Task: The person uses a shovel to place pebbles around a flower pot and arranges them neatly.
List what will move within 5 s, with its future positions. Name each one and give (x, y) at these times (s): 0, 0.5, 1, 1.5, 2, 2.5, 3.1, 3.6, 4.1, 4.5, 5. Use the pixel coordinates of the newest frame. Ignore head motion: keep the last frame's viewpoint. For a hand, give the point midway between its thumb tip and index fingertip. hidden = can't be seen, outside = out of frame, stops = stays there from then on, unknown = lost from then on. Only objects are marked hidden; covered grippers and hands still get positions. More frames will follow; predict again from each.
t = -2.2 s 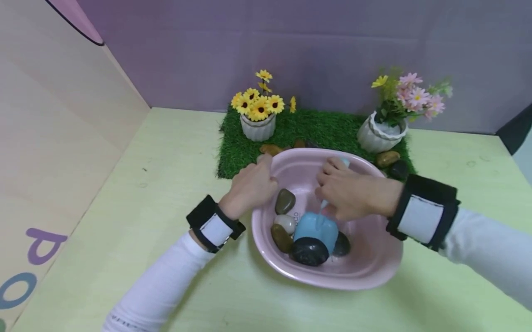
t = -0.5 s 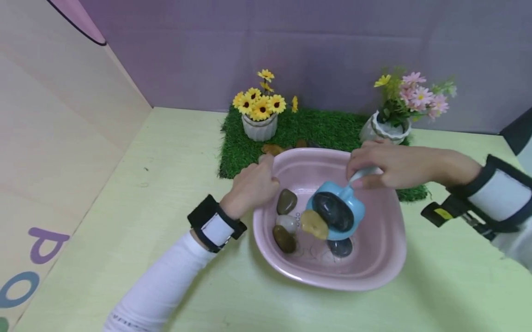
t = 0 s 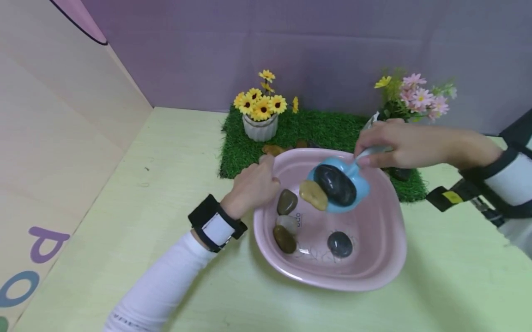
light blue plastic shovel: (344, 180) (336, 148) (319, 132) (304, 126) (293, 126) (288, 133) (282, 139) (279, 143) (277, 146) (272, 146) (280, 142)
large black pebble: (335, 184) (326, 152) (308, 133) (290, 126) (279, 126) (274, 133) (268, 140) (268, 145) (265, 148) (254, 148) (258, 148)
tan yellow pebble: (313, 194) (303, 159) (285, 135) (268, 126) (260, 124) (257, 131) (251, 138) (252, 146) (250, 149) (241, 148) (242, 147)
right hand: (358, 165) (353, 138) (340, 127) (327, 123) (317, 127) (311, 134) (304, 138) (304, 143) (299, 146) (296, 143) (307, 136)

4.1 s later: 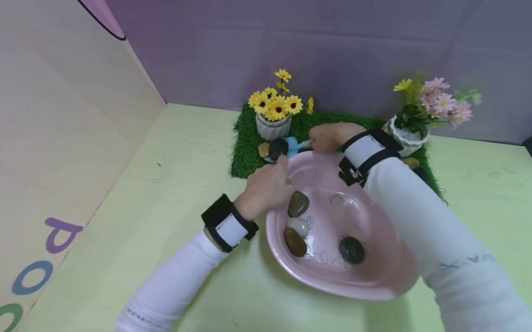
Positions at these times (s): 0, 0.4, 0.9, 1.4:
light blue plastic shovel: (291, 147) (285, 147) (294, 143) (332, 131)
large black pebble: (278, 148) (267, 148) (271, 148) (271, 149)
right hand: (313, 147) (311, 145) (322, 138) (360, 123)

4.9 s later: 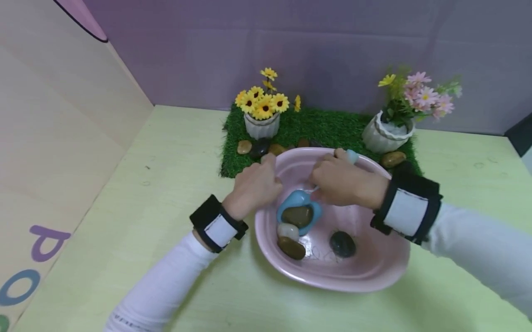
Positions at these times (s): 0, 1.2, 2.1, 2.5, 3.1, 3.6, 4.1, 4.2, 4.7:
light blue plastic shovel: (303, 207) (306, 222) (310, 230) (313, 231) (320, 226) (327, 215) (328, 191) (328, 188) (325, 160)
olive brown pebble: (298, 216) (308, 231) (309, 236) (312, 237) (320, 229) (327, 219) (327, 194) (328, 191) (324, 162)
white pebble: (288, 231) (294, 246) (290, 246) (291, 248) (298, 242) (304, 233) (300, 202) (301, 198) (296, 165)
oblong brown pebble: (292, 248) (315, 258) (295, 247) stops
right hand: (311, 195) (323, 214) (325, 220) (327, 219) (335, 210) (343, 199) (347, 179) (349, 175) (347, 152)

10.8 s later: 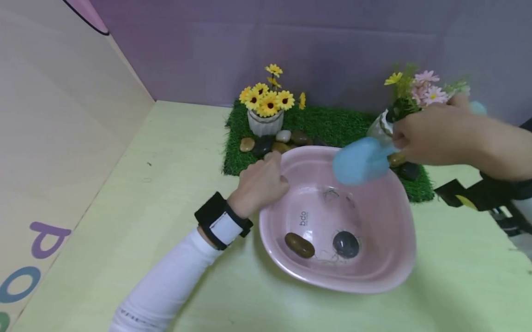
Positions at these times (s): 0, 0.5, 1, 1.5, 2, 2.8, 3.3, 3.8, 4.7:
light blue plastic shovel: (370, 159) (382, 216) (363, 223) (341, 235) (334, 236) (324, 218) (310, 228) (312, 231) (315, 229)
round dark gray pebble: (346, 244) (346, 244) (341, 252) (327, 252) (314, 252) (308, 233) (304, 229) stops
right hand: (410, 142) (399, 202) (374, 201) (354, 216) (353, 215) (340, 201) (329, 212) (332, 218) (331, 211)

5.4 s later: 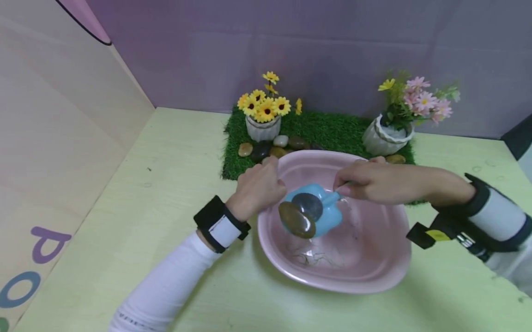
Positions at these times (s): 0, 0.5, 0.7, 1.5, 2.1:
light blue plastic shovel: (318, 207) (330, 178) (334, 162) (344, 123) hidden
oblong brown pebble: (297, 219) (305, 187) (309, 169) (319, 122) hidden
round dark gray pebble: (308, 207) (318, 177) (322, 161) (336, 122) hidden
right hand: (337, 194) (351, 170) (356, 158) (371, 122) unknown

